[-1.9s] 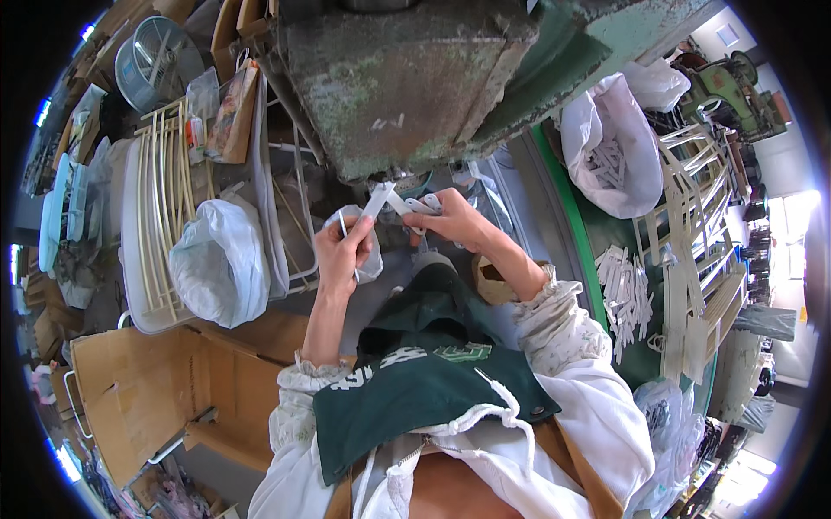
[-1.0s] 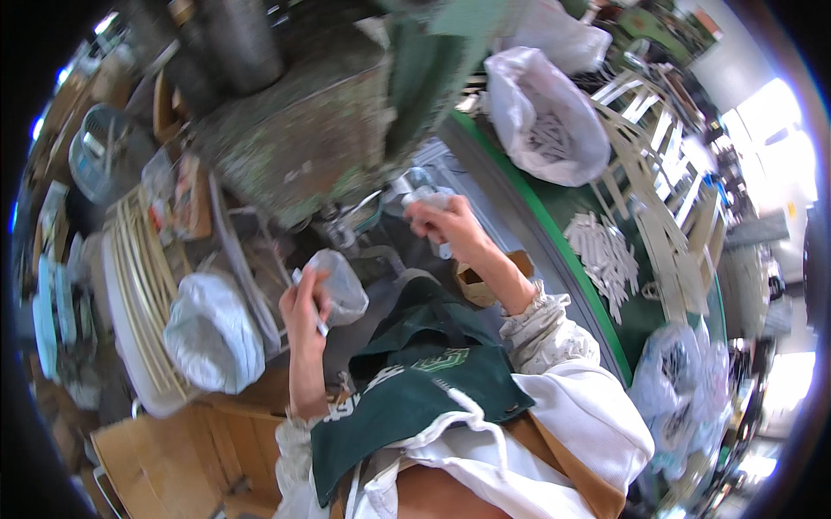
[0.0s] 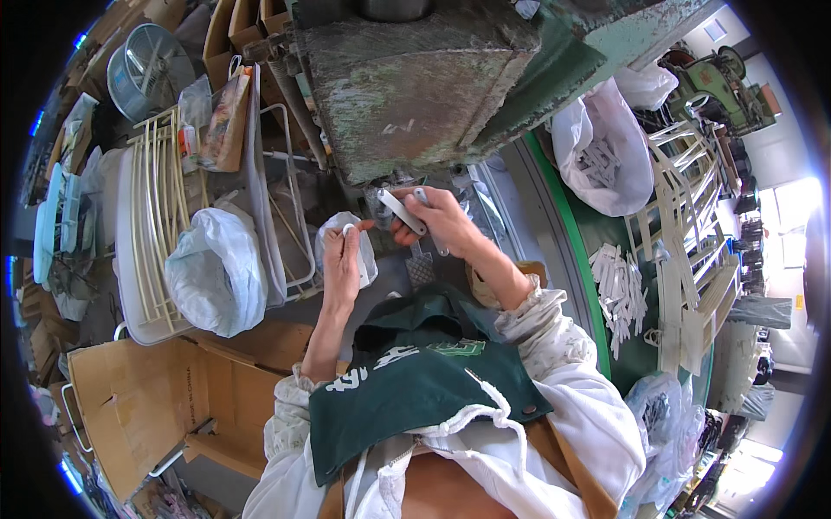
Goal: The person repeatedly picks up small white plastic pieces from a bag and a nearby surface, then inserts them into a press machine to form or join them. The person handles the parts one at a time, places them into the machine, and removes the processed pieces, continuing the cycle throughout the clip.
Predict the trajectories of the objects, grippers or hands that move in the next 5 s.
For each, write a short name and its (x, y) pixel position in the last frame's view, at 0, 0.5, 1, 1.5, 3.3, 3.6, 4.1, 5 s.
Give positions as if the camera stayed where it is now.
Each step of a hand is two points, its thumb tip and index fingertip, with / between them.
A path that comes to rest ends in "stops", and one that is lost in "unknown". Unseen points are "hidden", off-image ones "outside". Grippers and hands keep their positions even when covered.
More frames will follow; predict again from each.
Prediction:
white bracket strip: (345, 239) (353, 246) (359, 222) (355, 228) (373, 203) (371, 208) (367, 202) hidden
left hand: (351, 229)/(368, 228) (341, 251)/(348, 242) (351, 243)/(361, 231) (352, 240)/(361, 234) (371, 216)/(379, 221) (364, 218)/(374, 227) (360, 210)/(371, 224) (384, 203)/(395, 211)
right hand: (409, 198)/(393, 202) (401, 177)/(395, 169) (404, 170)/(400, 161) (407, 167)/(402, 160) (401, 213)/(407, 222) (407, 219)/(410, 229) (409, 213)/(413, 227) (401, 200)/(394, 204)

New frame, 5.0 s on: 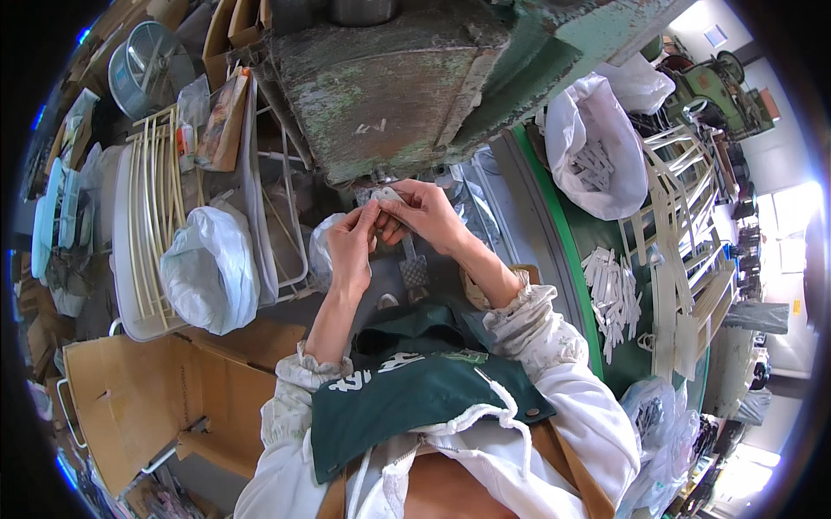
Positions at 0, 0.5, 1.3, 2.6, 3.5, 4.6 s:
bunch of white strips: (393, 199) (392, 213) hidden hidden (416, 180) (424, 278)
bunch of white bracket strips: hidden hidden hidden (217, 277) (337, 262) (345, 277)
left hand: (371, 202)/(383, 211) (375, 204)/(380, 211) (223, 286)/(209, 277) (207, 267)/(208, 268) (340, 260)/(348, 259) (375, 257)/(397, 263)
right hand: (388, 200)/(381, 203) (388, 200)/(379, 199) (414, 178)/(417, 166) (406, 185)/(406, 169) (395, 191)/(394, 185) (410, 281)/(419, 280)

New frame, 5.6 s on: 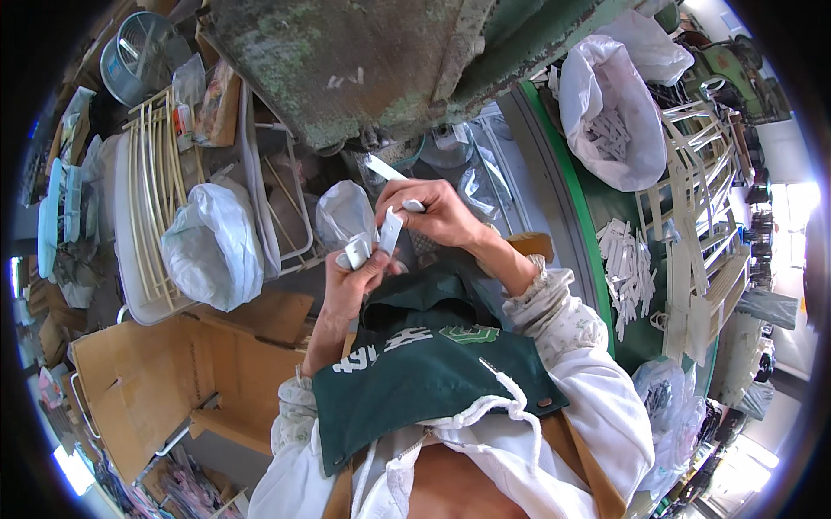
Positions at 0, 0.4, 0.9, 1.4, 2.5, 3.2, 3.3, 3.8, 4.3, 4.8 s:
bunch of white strips: (413, 206) (410, 175) (416, 174) hidden hidden hidden hidden hidden hidden hidden
flat white strip with holes: (387, 171) (389, 177) (390, 177) (547, 119) hidden hidden hidden hidden hidden hidden
bunch of white bracket strips: (356, 252) (328, 194) (325, 193) (319, 231) (346, 236) (333, 211) (326, 210) (322, 200) (333, 197) (326, 196)
white bracket strip: (390, 232) (362, 175) (359, 179) (523, 97) hidden hidden hidden hidden hidden hidden
white bracket strip: hidden hidden hidden hidden (356, 211) (354, 191) (350, 193) (348, 180) (364, 176) (359, 177)
left hand: (379, 249)/(387, 248) (355, 188)/(361, 193) (354, 190)/(354, 191) (320, 215)/(336, 211) (347, 216)/(359, 216) (346, 201)/(355, 200) (346, 198)/(353, 202) (342, 193)/(349, 198) (357, 190)/(359, 194) (352, 187)/(352, 191)
right hand: (393, 220)/(389, 208) (391, 184)/(392, 198) (394, 183)/(396, 200) (547, 132)/(533, 137) (400, 136)/(399, 129) (399, 146)/(397, 143) (385, 155)/(385, 153) (376, 156)/(385, 154) (392, 184)/(400, 198) (392, 185)/(400, 202)

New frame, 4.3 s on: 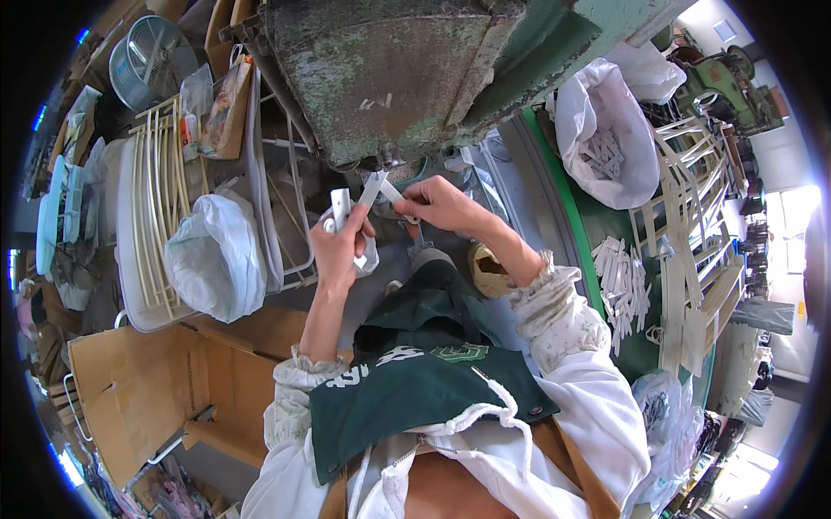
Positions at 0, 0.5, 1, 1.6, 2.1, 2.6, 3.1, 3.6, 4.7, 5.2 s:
bunch of white bracket strips: (339, 213) (332, 212) (311, 256) (378, 246) (411, 241) (410, 248) (425, 258) (456, 217) (354, 252) (333, 273)
flat white strip with holes: (393, 195) (392, 195) (559, 138) hidden hidden hidden hidden hidden hidden hidden
white bracket strip: (369, 193) (364, 195) (536, 114) hidden hidden hidden hidden hidden hidden hidden
bunch of white strips: hidden hidden hidden hidden (630, 265) (638, 234) (619, 219) (506, 239) (459, 281) (431, 181)
flat white strip with holes: hidden hidden hidden hidden hidden hidden hidden hidden (373, 239) (352, 263)
left hand: (362, 208)/(364, 212) (358, 205)/(357, 208) (321, 235)/(329, 238) (393, 232)/(395, 237) (422, 230)/(425, 233) (421, 237)/(422, 240) (438, 252)/(438, 254) (479, 216)/(475, 209) (353, 231)/(365, 227) (350, 257)/(353, 257)
right hand: (396, 202)/(403, 216) (396, 203)/(403, 219) (546, 143)/(530, 152) (593, 274)/(620, 272) (620, 267)/(625, 262) (639, 234)/(634, 232) (613, 208)/(611, 211) (506, 230)/(488, 240) (445, 289)/(446, 309) (418, 198)/(423, 193)

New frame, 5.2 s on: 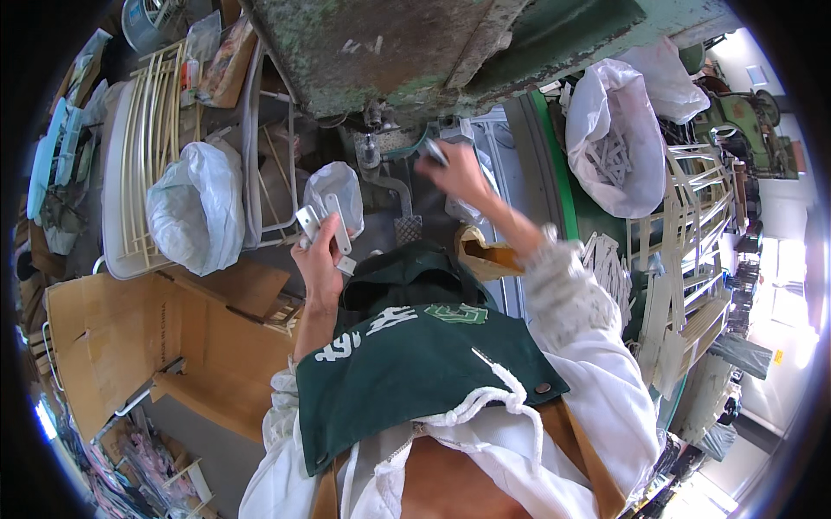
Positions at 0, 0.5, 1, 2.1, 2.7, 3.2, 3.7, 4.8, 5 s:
bunch of white bracket strips: (316, 231) (352, 166) (356, 181) (333, 164) (320, 177) (327, 245) (358, 248) (341, 159) (341, 165)
bunch of white strips: (436, 153) hidden hidden hidden (426, 160) (548, 153) (430, 155) (399, 148) (398, 146)
flat white strip with holes: (338, 223) (383, 163) (390, 163) (390, 163) (392, 158) (531, 125) hidden hidden hidden
white bracket strip: hidden hidden hidden (365, 156) (361, 153) (506, 105) hidden hidden hidden
left hand: (337, 217)/(340, 218) (379, 154)/(382, 155) (365, 166)/(375, 167) (366, 154)/(372, 170) (357, 163)/(361, 173) (346, 207)/(356, 204) (366, 238)/(380, 235) (366, 140)/(366, 158) (366, 146)/(370, 159)
right hand: (420, 168)/(426, 164) (403, 135)/(403, 120) (407, 126)/(405, 114) (397, 131)/(401, 127) (399, 171)/(400, 185) (531, 148)/(521, 150) (423, 159)/(423, 162) (388, 148)/(400, 151) (389, 145)/(397, 152)

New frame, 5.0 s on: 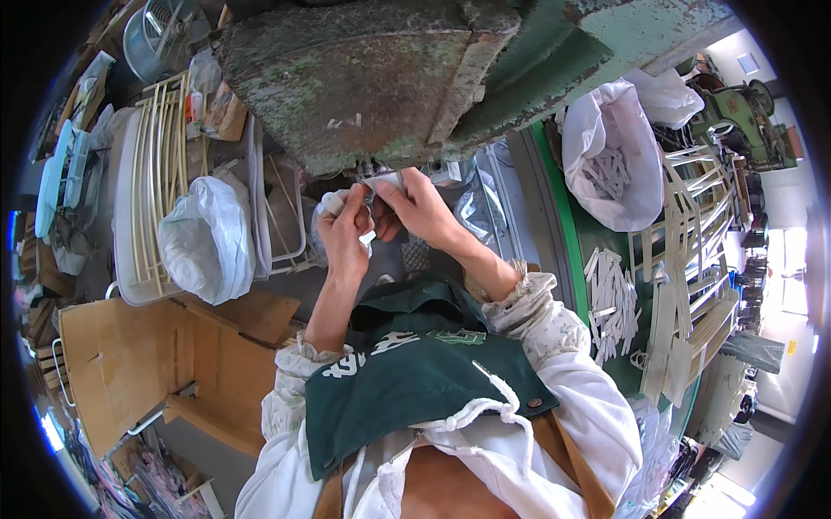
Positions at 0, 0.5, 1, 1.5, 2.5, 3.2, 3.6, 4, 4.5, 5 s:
bunch of white bracket strips: (338, 206) (343, 203) (348, 203) (347, 220) (345, 215) (367, 290) (359, 265) (343, 246) (319, 246) (310, 204)
bunch of white strips: (388, 186) (405, 188) (419, 190) hidden hidden hidden hidden (416, 214) (413, 228) (392, 206)
flat white strip with holes: hidden (385, 183) (392, 199) (386, 220) (376, 209) (377, 207) (377, 207) (377, 207) (375, 208) (353, 204)
white bracket strip: hidden hidden hidden hidden hidden (390, 277) (386, 257) (371, 249) (327, 214) (337, 187)
left hand: (359, 187)/(364, 199) (372, 186)/(374, 195) (380, 192)/(384, 197) (380, 208)/(380, 216) (368, 200)/(370, 206) (387, 283)/(385, 277) (388, 259)/(387, 257) (373, 241)/(377, 246) (347, 230)/(354, 225) (339, 190)/(349, 200)
right hand: (380, 185)/(388, 190) (390, 190)/(401, 191) (403, 190)/(401, 194) (417, 164)/(418, 153) (401, 163)/(394, 145) (378, 176)/(391, 182) (368, 175)/(391, 186) (403, 231)/(389, 210) (386, 236)/(394, 233) (360, 210)/(363, 226)

